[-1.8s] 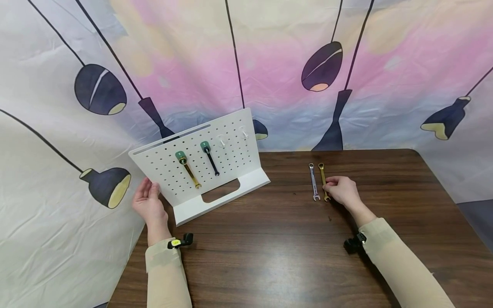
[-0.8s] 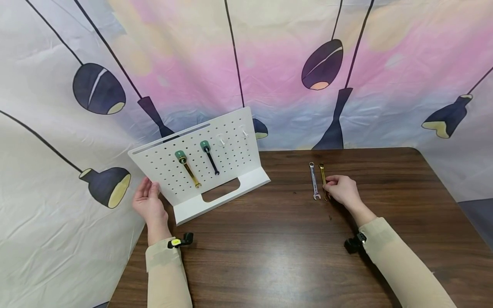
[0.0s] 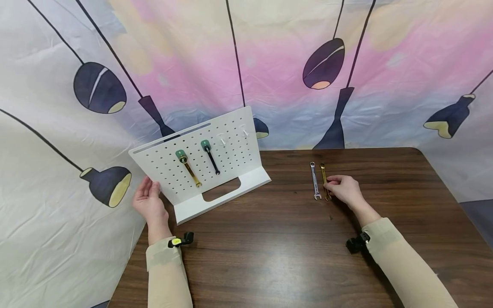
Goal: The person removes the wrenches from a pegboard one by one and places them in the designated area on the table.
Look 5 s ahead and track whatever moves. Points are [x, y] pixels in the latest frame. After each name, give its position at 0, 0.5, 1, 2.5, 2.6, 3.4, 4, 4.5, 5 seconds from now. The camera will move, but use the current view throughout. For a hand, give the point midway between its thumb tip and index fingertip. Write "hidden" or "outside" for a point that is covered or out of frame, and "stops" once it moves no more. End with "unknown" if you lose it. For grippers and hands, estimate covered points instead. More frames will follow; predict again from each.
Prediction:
right hand: [321, 182] [320, 174] [298, 172] [227, 174] [226, 173] [209, 162] [203, 158] [202, 162] [205, 167]

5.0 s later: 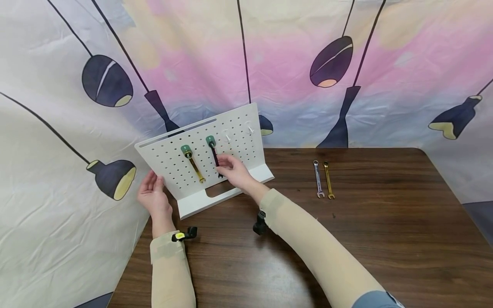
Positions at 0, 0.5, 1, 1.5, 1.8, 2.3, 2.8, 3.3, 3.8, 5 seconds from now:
purple wrench: [216, 161] [217, 163] [219, 163] [217, 165] [217, 167] [218, 168] [219, 167] [218, 167] [218, 167] [226, 168]
right hand: [209, 163] [209, 165] [211, 165] [211, 169] [210, 170] [211, 170] [211, 170] [210, 170] [211, 169] [220, 171]

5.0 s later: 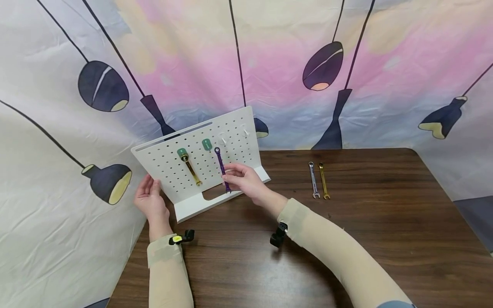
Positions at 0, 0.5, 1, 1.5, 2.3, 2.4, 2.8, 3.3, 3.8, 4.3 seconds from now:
purple wrench: [223, 170] [248, 177] [274, 179] [304, 179] [333, 178] stops
right hand: [216, 173] [241, 181] [267, 181] [298, 182] [326, 181] stops

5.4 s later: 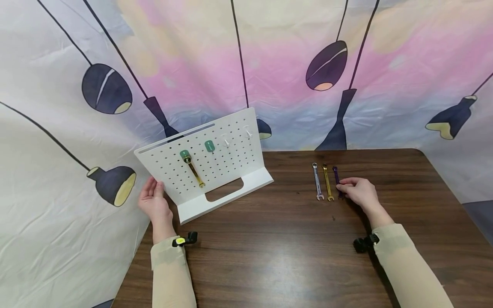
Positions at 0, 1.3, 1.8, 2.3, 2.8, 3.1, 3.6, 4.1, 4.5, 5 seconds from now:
right hand: [333, 184] [344, 178] [340, 168] [297, 168] [262, 182] [248, 185] [224, 184] [208, 179] [197, 173] [192, 170]

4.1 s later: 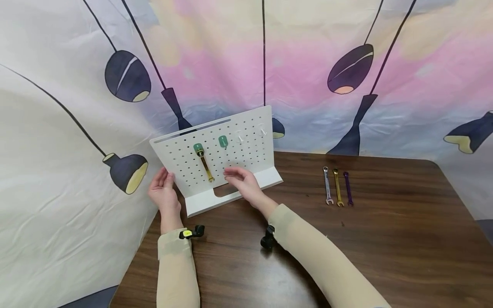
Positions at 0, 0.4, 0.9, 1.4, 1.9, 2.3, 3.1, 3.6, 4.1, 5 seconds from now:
large gold wrench: [206, 166] [206, 166] [206, 166] [205, 167] [204, 170] [207, 173] [208, 179] [209, 178] [211, 176] [281, 191]
right hand: [219, 174] [208, 168] [204, 165] [198, 165] [196, 168] [200, 174] [201, 182] [202, 182] [204, 179] [275, 193]

